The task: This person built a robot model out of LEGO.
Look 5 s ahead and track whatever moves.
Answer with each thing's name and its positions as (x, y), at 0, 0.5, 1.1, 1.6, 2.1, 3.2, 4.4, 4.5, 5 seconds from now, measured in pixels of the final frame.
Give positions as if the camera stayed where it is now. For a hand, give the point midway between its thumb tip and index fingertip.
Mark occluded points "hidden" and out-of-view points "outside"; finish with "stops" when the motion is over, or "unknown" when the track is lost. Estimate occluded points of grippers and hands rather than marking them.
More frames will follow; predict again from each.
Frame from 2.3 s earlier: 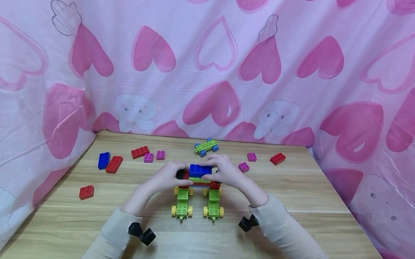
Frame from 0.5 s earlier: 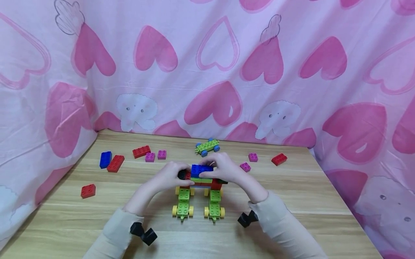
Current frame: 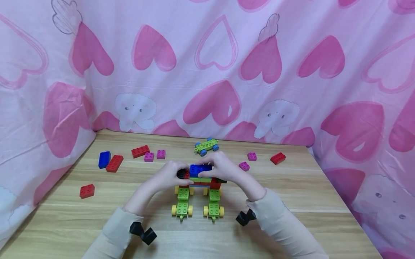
left hand: (193, 179) (193, 179) (193, 179) (195, 171) (195, 172) (195, 172) (182, 168) (176, 165) (140, 149)
right hand: (196, 172) (197, 172) (197, 172) (204, 174) (206, 175) stops

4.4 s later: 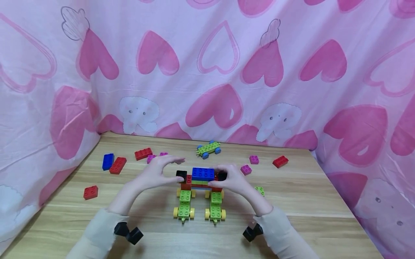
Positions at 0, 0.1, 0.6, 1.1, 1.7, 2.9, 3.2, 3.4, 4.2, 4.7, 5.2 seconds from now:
blue 2x4 LEGO brick: (108, 161) (108, 161) (108, 161) (108, 161) (108, 161) (108, 161) (108, 160) (107, 160) (107, 158) (109, 148) (136, 139)
left hand: (184, 170) (178, 167) (143, 151) (115, 151) (108, 151) (107, 156) (105, 155) (104, 156) (101, 163) (107, 151) (134, 140)

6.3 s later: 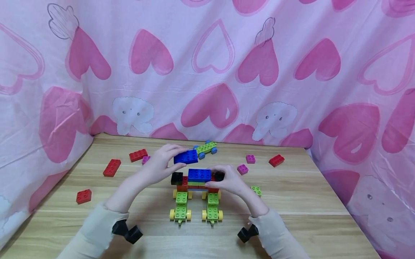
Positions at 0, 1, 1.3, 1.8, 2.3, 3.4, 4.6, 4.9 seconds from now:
blue 2x4 LEGO brick: (185, 158) (200, 170) stops
left hand: (187, 158) (201, 170) (201, 170) (198, 169) (194, 169) unknown

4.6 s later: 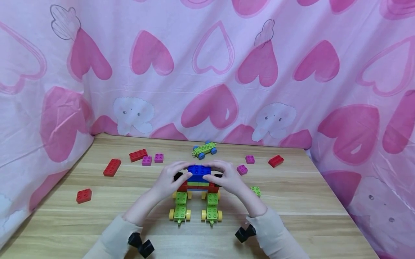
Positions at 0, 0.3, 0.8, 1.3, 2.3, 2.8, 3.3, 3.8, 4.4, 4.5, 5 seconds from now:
left hand: (193, 170) (193, 170) (193, 171) (193, 170) (181, 163) (144, 151) (121, 154) (114, 162) (112, 167) stops

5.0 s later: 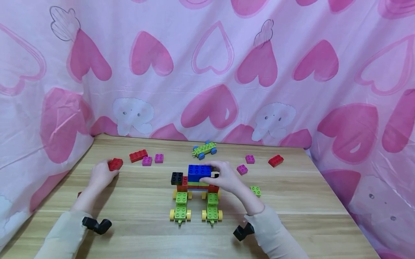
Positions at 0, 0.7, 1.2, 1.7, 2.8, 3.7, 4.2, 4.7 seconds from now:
red 2x4 LEGO brick: (115, 165) (127, 152) (147, 148) (165, 146) (187, 162) (188, 165) stops
left hand: (112, 166) (127, 152) (149, 146) (168, 145) (190, 161) (191, 165) unknown
right hand: (200, 174) (200, 174) (200, 174) (199, 168) (196, 160) (196, 167) stops

